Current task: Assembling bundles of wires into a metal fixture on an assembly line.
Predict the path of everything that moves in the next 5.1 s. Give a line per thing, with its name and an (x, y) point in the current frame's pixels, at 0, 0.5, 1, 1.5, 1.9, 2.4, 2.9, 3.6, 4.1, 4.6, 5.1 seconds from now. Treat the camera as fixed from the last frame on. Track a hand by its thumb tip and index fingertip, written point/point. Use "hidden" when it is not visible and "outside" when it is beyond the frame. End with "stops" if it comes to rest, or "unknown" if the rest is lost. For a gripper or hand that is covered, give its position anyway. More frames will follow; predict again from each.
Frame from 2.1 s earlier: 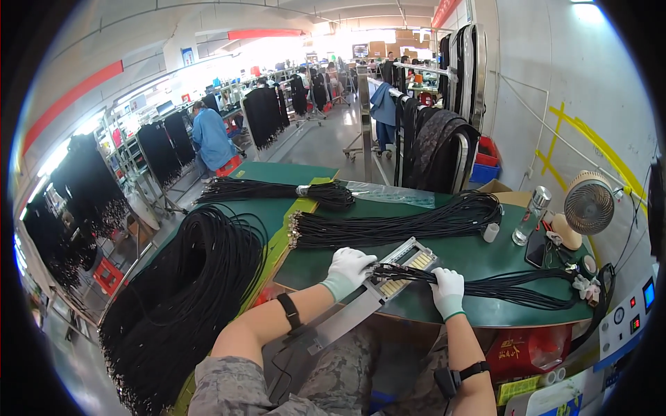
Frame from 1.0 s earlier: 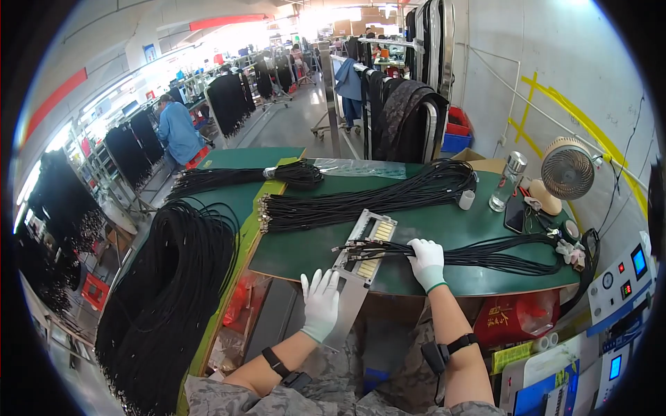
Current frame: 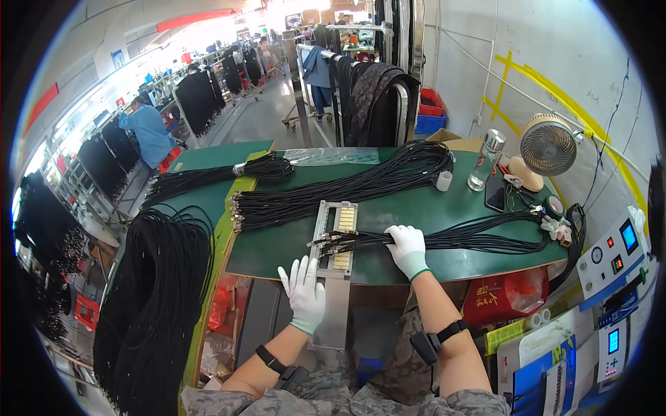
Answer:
small bundle of black cables: (445, 238) (446, 240) (454, 243) (454, 243) (449, 238) (447, 238) (441, 238) (436, 235) (439, 234) (431, 231) (433, 236)
left hand: (319, 286)/(313, 260) (321, 287)/(312, 263) (329, 295)/(321, 268) (330, 295)/(326, 272) (322, 289)/(321, 270) (320, 290)/(317, 265) (322, 294)/(318, 267) (319, 273)/(317, 273) (327, 271)/(323, 272) (303, 264)/(303, 262) (302, 268)/(306, 260)
right hand: (388, 243)/(388, 235) (390, 248)/(389, 239) (402, 255)/(397, 244) (398, 257)/(395, 244) (364, 261)/(370, 240) (366, 238)/(369, 223) (367, 226)/(372, 217) (336, 275)/(339, 267) (340, 277)/(341, 271) (355, 263)/(359, 261) (360, 260)/(364, 260)

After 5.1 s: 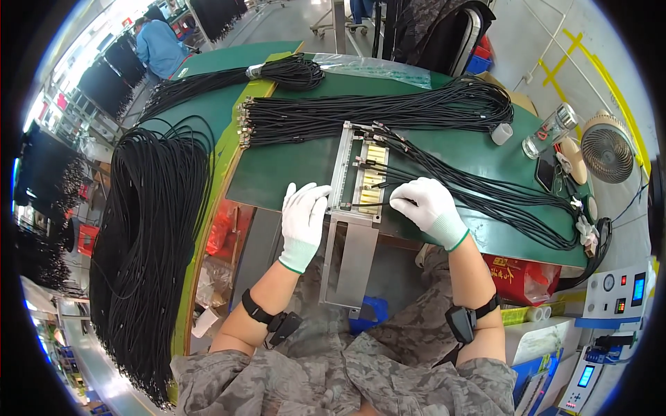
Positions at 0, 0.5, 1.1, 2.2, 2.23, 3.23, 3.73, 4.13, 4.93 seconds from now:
small bundle of black cables: (479, 194) (481, 195) (479, 193) (478, 194) (478, 195) (496, 199) (543, 249) stops
left hand: (321, 200)/(326, 190) (332, 204)/(336, 191) (370, 219)/(367, 204) (331, 186)/(337, 181) (329, 186)/(336, 182) (370, 217)/(372, 201) (351, 201)/(353, 190) (362, 194)/(369, 181) (364, 191)/(366, 183)
right hand: (394, 203)/(398, 203) (390, 203)/(394, 202) (398, 188)/(401, 181) (390, 198)/(396, 198) (389, 199)/(395, 199) (397, 181)/(403, 166) (399, 268)/(373, 264) (410, 283)/(389, 273) (398, 249)/(387, 252)

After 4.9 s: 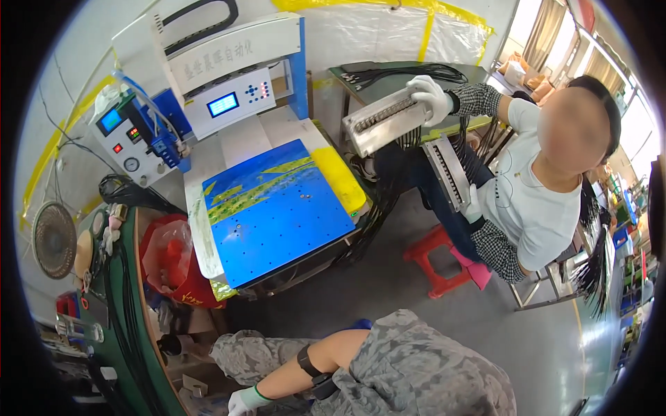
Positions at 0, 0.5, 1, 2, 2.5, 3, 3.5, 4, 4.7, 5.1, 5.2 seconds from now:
right hand: outside outside (248, 408)/(252, 410) (255, 406)/(258, 409) (252, 404)/(255, 402) (246, 411)/(242, 395) (249, 412)/(244, 397) outside/(251, 403) (260, 415)/(254, 406) (260, 411)/(256, 403) (262, 410)/(258, 403)

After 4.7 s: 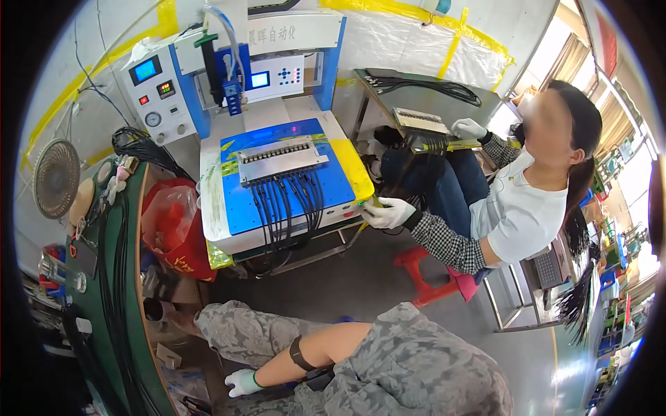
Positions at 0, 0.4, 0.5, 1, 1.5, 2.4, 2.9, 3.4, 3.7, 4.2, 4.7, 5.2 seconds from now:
small bundle of black cables: (112, 296) (112, 296) (112, 296) (112, 296) (112, 296) (116, 364) (114, 382) (120, 378) (123, 372) (124, 369) (124, 362) (123, 391)
right hand: (231, 395)/(227, 385) (232, 391)/(228, 383) (234, 391)/(230, 383) (247, 401)/(241, 391) outside outside outside outside outside outside (154, 410)/(149, 407) outside

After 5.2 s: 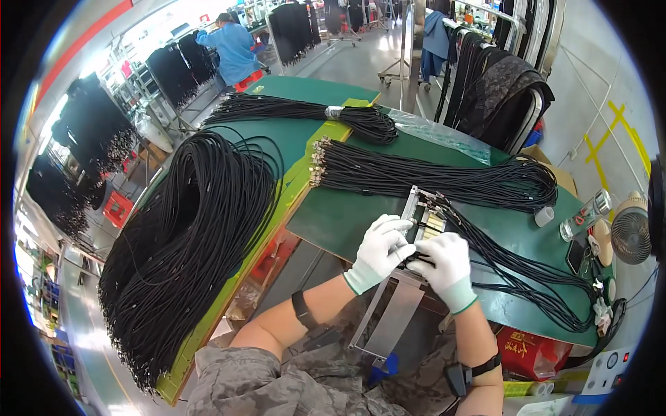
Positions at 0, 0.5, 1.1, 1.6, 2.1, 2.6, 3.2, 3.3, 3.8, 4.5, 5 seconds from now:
left hand: (410, 248)/(403, 245) (410, 248)/(401, 247) (404, 244)/(397, 246) (395, 230)/(394, 227) (393, 231)/(396, 225) (413, 262)/(422, 244) (403, 239)/(399, 237) (407, 243)/(403, 240) (397, 236)/(398, 233) (395, 231)/(398, 223) (418, 255)/(424, 243)
right hand: (418, 259)/(425, 252) (412, 257)/(418, 251) (417, 256)/(421, 252) (440, 251)/(443, 248) (441, 252)/(443, 249) (440, 249)/(444, 246) (438, 249)/(442, 245) (427, 250)/(432, 246) (439, 250)/(440, 247) (441, 251)/(444, 249) (459, 235)/(465, 231)

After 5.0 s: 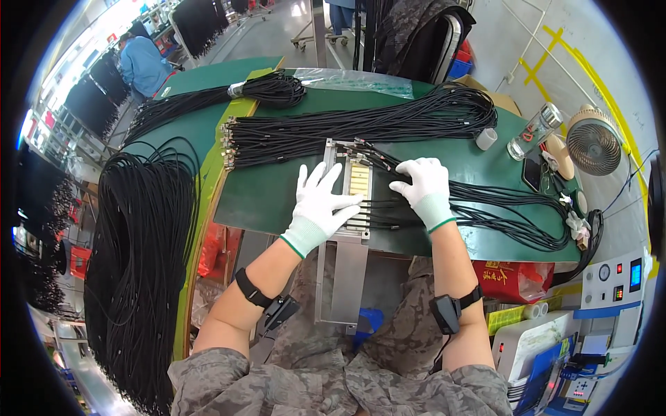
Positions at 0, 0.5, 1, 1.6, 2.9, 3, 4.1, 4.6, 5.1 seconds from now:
left hand: (353, 210)/(357, 196) (341, 199)/(337, 193) (327, 191)/(324, 193) (319, 185)/(321, 181) (352, 195)/(350, 189) (350, 194)/(348, 189) (334, 184)/(335, 180) (330, 182)/(335, 177) (369, 214)/(371, 201)
right hand: (393, 178)/(399, 172) (352, 202)/(354, 193) (372, 195)/(375, 191) (379, 192)/(382, 190) (403, 182)/(406, 177) (397, 185)/(400, 180) (393, 199)/(394, 196) (392, 200)/(393, 197) (394, 187)/(397, 183)

